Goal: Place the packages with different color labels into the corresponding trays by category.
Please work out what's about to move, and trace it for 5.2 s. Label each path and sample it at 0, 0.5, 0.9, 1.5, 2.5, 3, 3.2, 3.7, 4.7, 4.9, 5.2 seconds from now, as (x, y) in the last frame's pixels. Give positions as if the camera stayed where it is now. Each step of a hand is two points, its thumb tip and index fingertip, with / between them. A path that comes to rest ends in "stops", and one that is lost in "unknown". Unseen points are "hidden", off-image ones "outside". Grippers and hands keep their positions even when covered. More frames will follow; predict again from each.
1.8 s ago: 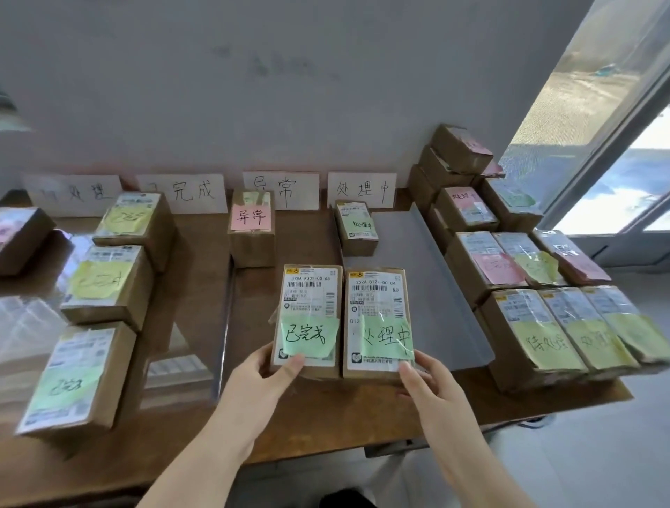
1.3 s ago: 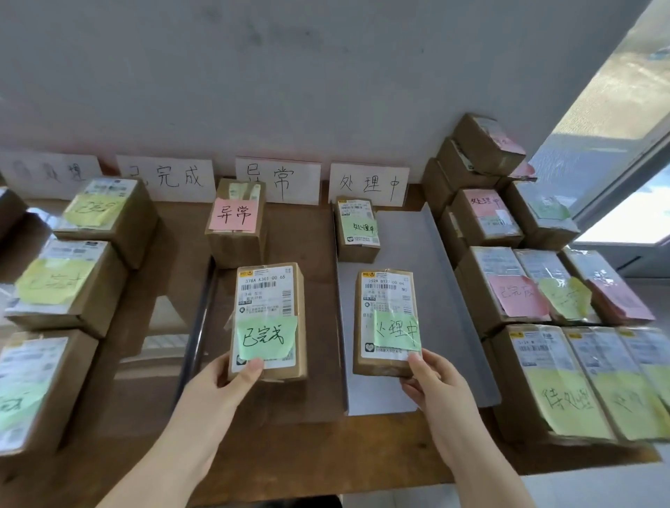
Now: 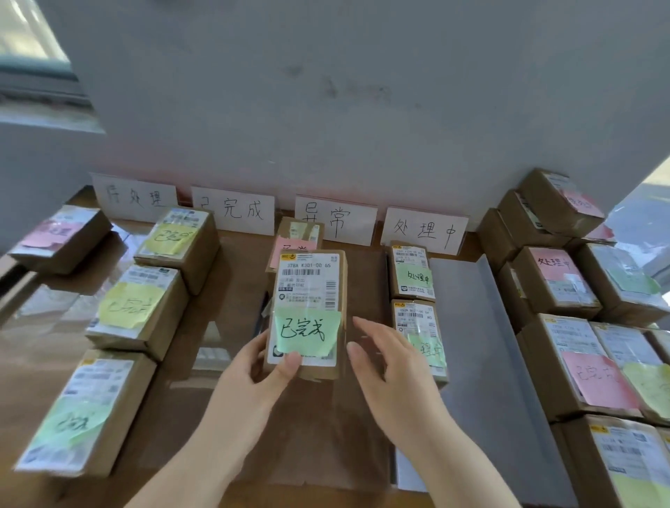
box with green 已完成 note: (307, 313) (144, 314) (142, 329) (219, 313) (246, 257) (244, 270) stops
left hand: (303, 351)/(282, 325) (94, 375)/(101, 312) (107, 401)/(104, 320) (202, 345)/(198, 300) (235, 298)/(243, 271) (195, 295)/(212, 257) (149, 314)/(174, 264) (146, 398)/(174, 346) outside outside outside/(618, 458)
right hand: (348, 341)/(351, 307) (120, 384)/(168, 325) (105, 395)/(160, 328) (213, 345)/(229, 313) (234, 300)/(241, 273) (208, 302)/(216, 269) (175, 313)/(191, 275) (166, 435)/(199, 383) outside outside outside

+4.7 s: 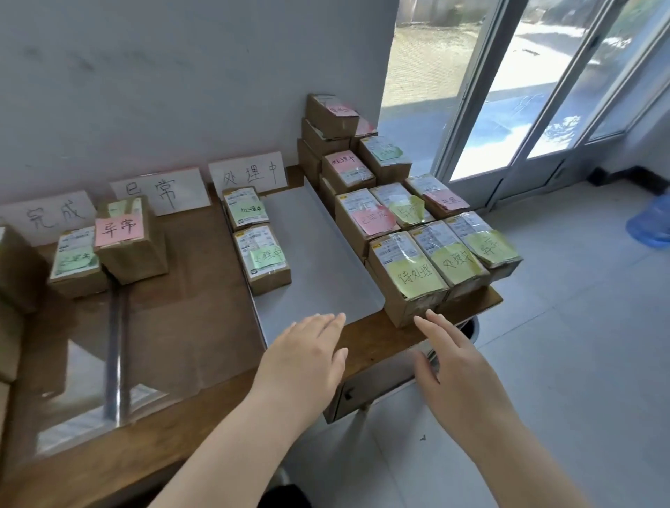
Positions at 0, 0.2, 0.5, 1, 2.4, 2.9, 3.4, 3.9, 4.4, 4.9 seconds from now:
box with yellow 待处理 note: (407, 275) (407, 275) (407, 275) (407, 275) (406, 263) (417, 249) (423, 227) (451, 202) (362, 227) (212, 302)
box with yellow 异常 note: (484, 243) (484, 243) (484, 243) (484, 243) (479, 245) (484, 242) (493, 223) (492, 194) (427, 211) (297, 284)
left hand: (351, 338)/(350, 293) (362, 314)/(360, 279) (379, 275)/(376, 251) (386, 256)/(376, 241) (429, 264)/(402, 271) (450, 243)/(409, 260) (448, 235)/(424, 239) (490, 205)/(453, 213) (374, 258)/(365, 241) (195, 350)/(183, 323)
right hand: (412, 352)/(411, 312) (423, 326)/(423, 291) (445, 273)/(444, 248) (490, 235)/(487, 217) (498, 244)/(489, 240) (504, 240)/(494, 236) (517, 221)/(505, 215) (523, 199)/(505, 193) (457, 235)/(449, 208) (328, 315)/(323, 289)

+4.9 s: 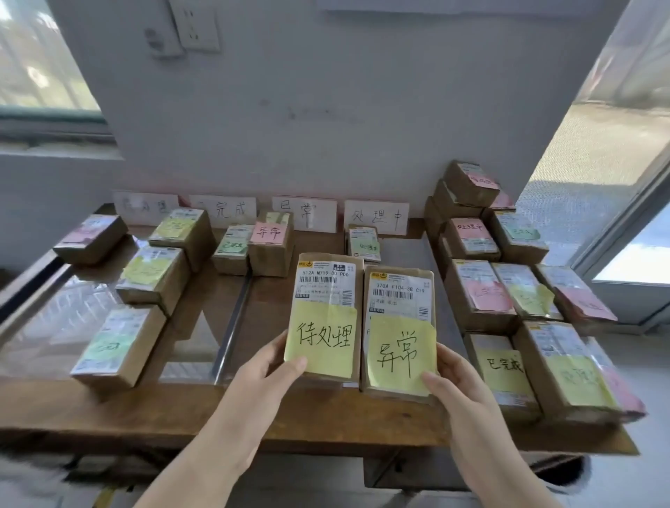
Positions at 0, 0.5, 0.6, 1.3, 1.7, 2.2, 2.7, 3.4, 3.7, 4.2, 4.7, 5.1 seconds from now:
box with yellow 待处理 note: (325, 317) (274, 309) (267, 298) (185, 256) (142, 240) (127, 242) (168, 259) (153, 275) (109, 265) (25, 270) (26, 299) (39, 304)
box with yellow 异常 note: (400, 331) (341, 314) (331, 303) (282, 295) (263, 297) (259, 290) stops
left hand: (305, 351)/(301, 326) (258, 335)/(259, 321) (256, 319)/(255, 312) (170, 283)/(174, 277) (114, 263)/(126, 259) (86, 261)/(112, 259) (131, 278)/(140, 262) (127, 308)/(114, 263) (84, 311)/(75, 255) outside outside outside/(7, 324)
right hand: (420, 372)/(423, 345) (355, 345)/(362, 320) (345, 328)/(354, 305) (292, 306)/(302, 297) (270, 305)/(282, 298) (266, 300)/(280, 290) (152, 281)/(186, 258) (141, 321)/(178, 272) (86, 306)/(100, 254) outside/(19, 260) outside/(28, 295) outside/(20, 314)

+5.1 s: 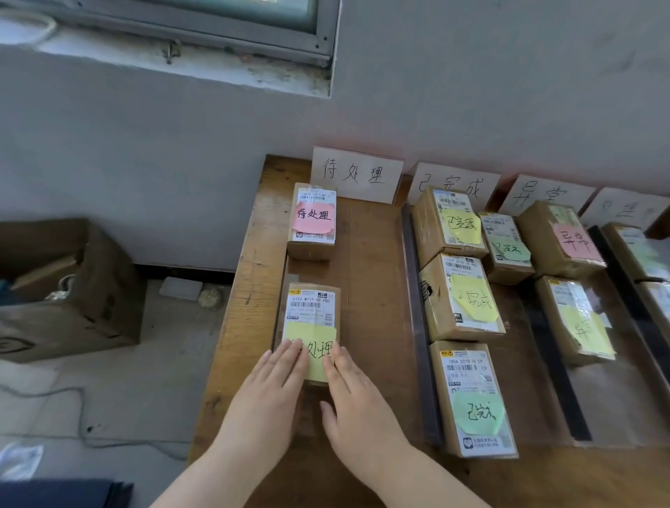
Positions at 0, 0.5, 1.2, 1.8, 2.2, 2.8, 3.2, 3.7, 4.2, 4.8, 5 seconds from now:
box with yellow 待处理 note: (311, 330) (308, 292) (308, 278) (309, 299) (311, 290) (309, 296) stops
left hand: (286, 434)/(300, 365) (301, 339)/(306, 293) (284, 340)/(299, 279) (280, 383)/(300, 311) (296, 340)/(303, 292) (411, 361)/(439, 302) outside outside outside outside outside
right hand: (319, 404)/(323, 355) (317, 342)/(318, 300) (321, 323)/(318, 285) (325, 370)/(320, 326) (329, 339)/(327, 298) (437, 378)/(442, 329) outside outside outside outside outside

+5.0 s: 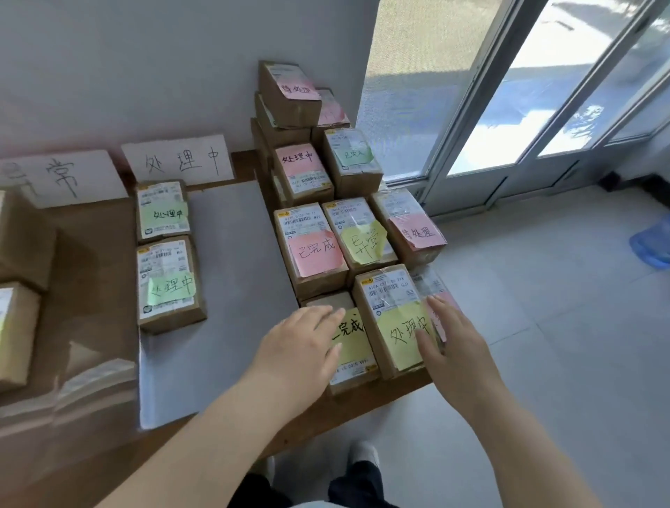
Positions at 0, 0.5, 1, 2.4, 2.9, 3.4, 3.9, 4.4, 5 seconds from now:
box with yellow 处理中 note: (396, 318) (398, 319) (430, 279) (216, 140) (187, 160) (245, 236) (237, 313) (39, 372) (137, 393)
box with pink 待处理 note: (290, 93) (290, 93) (290, 93) (285, 84) (258, 96) (308, 191) (307, 243) (178, 302) (237, 339)
left hand: (345, 331)/(348, 288) (400, 344)/(372, 327) (452, 324)/(421, 280) (207, 162)/(195, 150) (182, 185)/(168, 172) (289, 279)/(216, 247) (286, 376)/(207, 347) (38, 466)/outside (102, 479)/(102, 426)
right hand: (418, 326)/(427, 290) (433, 335)/(417, 316) (473, 312)/(460, 272) (273, 102)/(318, 76) (250, 116)/(289, 79) (312, 256)/(334, 173) (344, 284)/(360, 227) (173, 379)/(209, 309) (244, 392)/(250, 369)

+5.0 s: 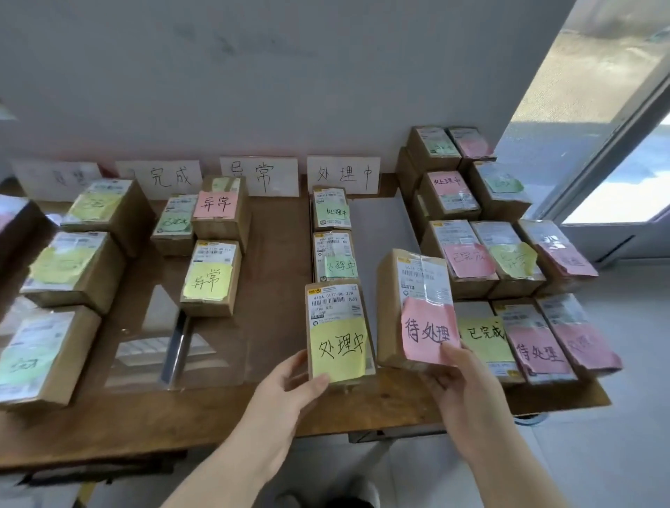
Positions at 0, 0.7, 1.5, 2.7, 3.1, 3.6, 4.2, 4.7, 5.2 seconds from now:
box with yellow 处理中 note: (338, 332) (345, 339) (336, 338) (352, 328) (352, 328) (352, 328) (352, 328) (352, 328) hidden
box with pink 待处理 note: (419, 309) (438, 276) (437, 255) (99, 274) (36, 278) (32, 214) (20, 208) outside outside
left hand: (329, 380)/(315, 349) (342, 367)/(334, 354) (349, 417)/(348, 370) (151, 333)/(137, 274) (102, 337)/(91, 283) (86, 287)/(69, 241) (80, 291)/(62, 249) outside outside
right hand: (437, 346)/(432, 334) (455, 304)/(445, 294) (453, 285)/(443, 274) (151, 317)/(194, 291) (108, 321)/(142, 298) (110, 264)/(126, 246) (95, 257)/(103, 240) outside outside

